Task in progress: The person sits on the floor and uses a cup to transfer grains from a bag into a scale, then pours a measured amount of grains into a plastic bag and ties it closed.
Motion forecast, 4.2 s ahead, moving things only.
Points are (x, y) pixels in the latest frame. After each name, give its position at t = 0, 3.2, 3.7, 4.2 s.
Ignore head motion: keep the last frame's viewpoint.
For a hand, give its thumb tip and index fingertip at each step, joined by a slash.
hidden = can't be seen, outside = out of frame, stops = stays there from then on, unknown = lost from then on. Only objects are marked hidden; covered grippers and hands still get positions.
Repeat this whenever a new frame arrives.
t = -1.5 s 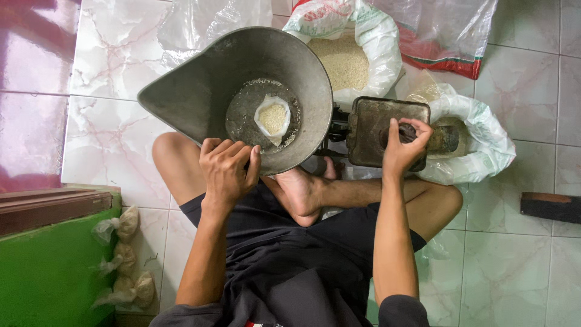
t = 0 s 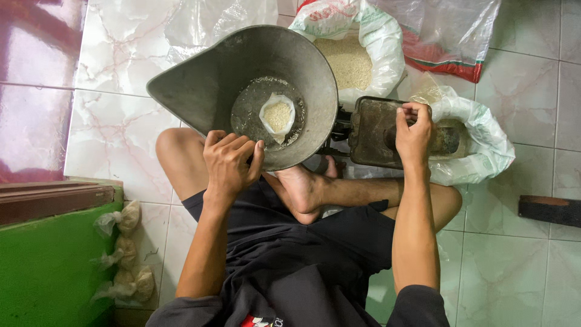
right hand: (401, 110)/(405, 108) (409, 116)/(401, 116) stops

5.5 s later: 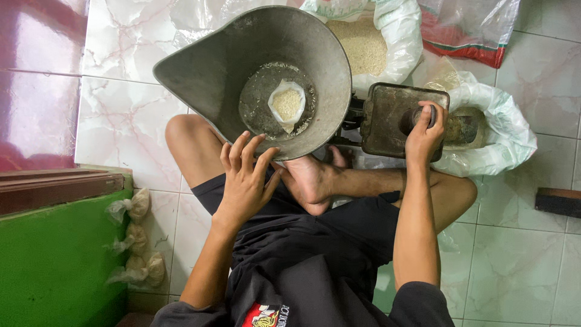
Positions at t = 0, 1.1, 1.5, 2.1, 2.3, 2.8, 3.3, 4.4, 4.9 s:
dark metal scale weight: (418, 119) (418, 119) (417, 119) (420, 117) (420, 119) (421, 118) (419, 117) (416, 165) (381, 168)
left hand: (281, 169)/(277, 149) (282, 166)/(274, 154) (282, 165)/(274, 154) (274, 162)/(274, 154) (273, 163)/(274, 154) (276, 171)/(265, 145) (271, 169)/(271, 144) (271, 165)/(269, 152) (270, 164)/(269, 152)
right hand: (431, 106)/(421, 104) (432, 107)/(423, 104) (430, 107)/(422, 104) (432, 104)/(423, 103) (434, 104)/(425, 101) (434, 108)/(439, 112) (433, 111)/(430, 114) (433, 167)/(431, 171) (386, 173)/(390, 174)

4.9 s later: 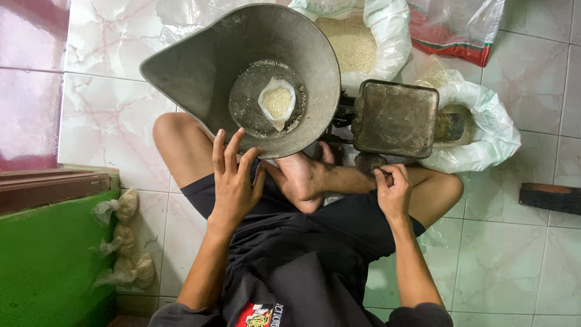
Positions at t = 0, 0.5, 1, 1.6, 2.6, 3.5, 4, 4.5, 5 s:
small clear plastic bag of grains: (277, 102) (277, 102) (277, 102) (277, 102) (269, 80) (269, 75) (275, 80) (272, 71) (278, 76)
left hand: (261, 162)/(259, 150) (262, 164)/(259, 151) (263, 164)/(259, 150) (270, 136)/(256, 140) (257, 89)/(254, 79) (250, 77)/(242, 69) (256, 75)/(258, 68) (252, 68)/(249, 56) (262, 67)/(266, 68)
right hand: (376, 170)/(380, 171) (373, 161)/(377, 161) (366, 157)/(369, 160) (365, 154)/(360, 145) (289, 75)/(282, 75) (287, 72)/(297, 65) (286, 77)/(288, 72) (287, 72)/(294, 69) (289, 76)/(288, 67)

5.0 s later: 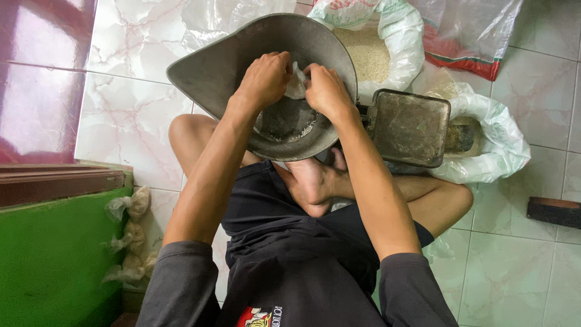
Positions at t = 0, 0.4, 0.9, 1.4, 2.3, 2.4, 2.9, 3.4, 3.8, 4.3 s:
small clear plastic bag of grains: (296, 82) (293, 83) (295, 72) (292, 79) (296, 66) (295, 68) (293, 68) (298, 68) (298, 71) (293, 77)
left hand: (282, 73)/(285, 73) (270, 75)/(270, 66) (282, 67)/(278, 58) (277, 75)/(280, 59) (289, 73)/(284, 62) (285, 71)/(279, 60) (280, 66)/(274, 68) (291, 69)/(287, 65) (274, 67)/(271, 53) (269, 66)/(266, 55)
right hand: (307, 82)/(305, 74) (315, 87)/(318, 73) (314, 57)/(306, 69) (299, 82)/(303, 68) (301, 69)/(302, 68) (298, 74)/(306, 73) (298, 71)/(307, 73) (303, 62)/(300, 66) (322, 76)/(327, 59) (312, 85)/(312, 80)

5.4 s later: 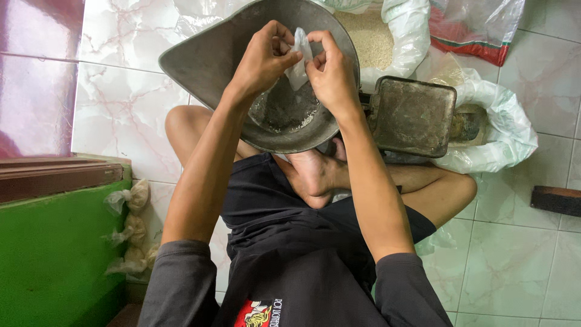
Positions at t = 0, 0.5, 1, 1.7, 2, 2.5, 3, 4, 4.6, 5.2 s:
small clear plastic bag of grains: (299, 60) (294, 57) (291, 51) (290, 58) (293, 50) (301, 49) (297, 55) (294, 55) (294, 54) (305, 46)
left hand: (298, 56)/(291, 45) (271, 45)/(265, 40) (283, 38)/(267, 46) (263, 42)/(256, 33) (276, 40)/(267, 42) (291, 39)/(294, 36) (297, 45)/(284, 41) (293, 34)/(282, 35) (263, 35)/(257, 33) (292, 34)/(291, 39)
right hand: (308, 62)/(306, 44) (319, 48)/(324, 54) (313, 52)/(303, 46) (319, 58)/(323, 52) (308, 48)/(315, 60) (315, 42)/(307, 42) (302, 47)/(302, 55) (307, 43)/(307, 58) (324, 45)/(332, 48) (322, 41)/(316, 41)

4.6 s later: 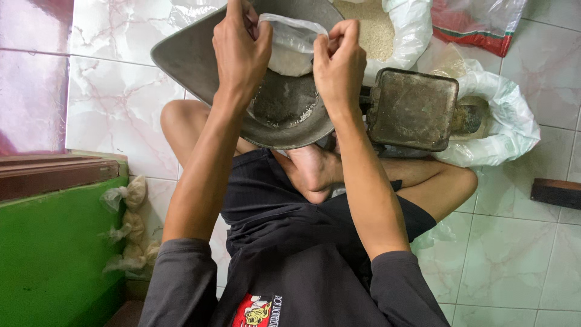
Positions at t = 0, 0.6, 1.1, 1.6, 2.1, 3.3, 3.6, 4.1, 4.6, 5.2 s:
small clear plastic bag of grains: (291, 45) (303, 37) (296, 42) (293, 39) (291, 44) (300, 43) (297, 41) (292, 45) (301, 50) (287, 52)
left hand: (259, 26)/(253, 23) (289, 24)/(289, 29) (281, 38)/(273, 37) (267, 14)/(261, 17) (265, 20)/(254, 29) (277, 22)/(273, 28) (282, 16)/(284, 22) (261, 28)/(253, 34) (298, 47)/(293, 44) (276, 25)/(261, 36)
right hand: (323, 36)/(331, 39) (321, 31)/(315, 32) (304, 47)/(310, 46) (319, 31)/(325, 48) (324, 44)/(330, 47) (332, 26)/(340, 39) (314, 36)/(316, 36) (325, 46)/(331, 37) (332, 29)/(325, 44) (316, 51)/(321, 40)

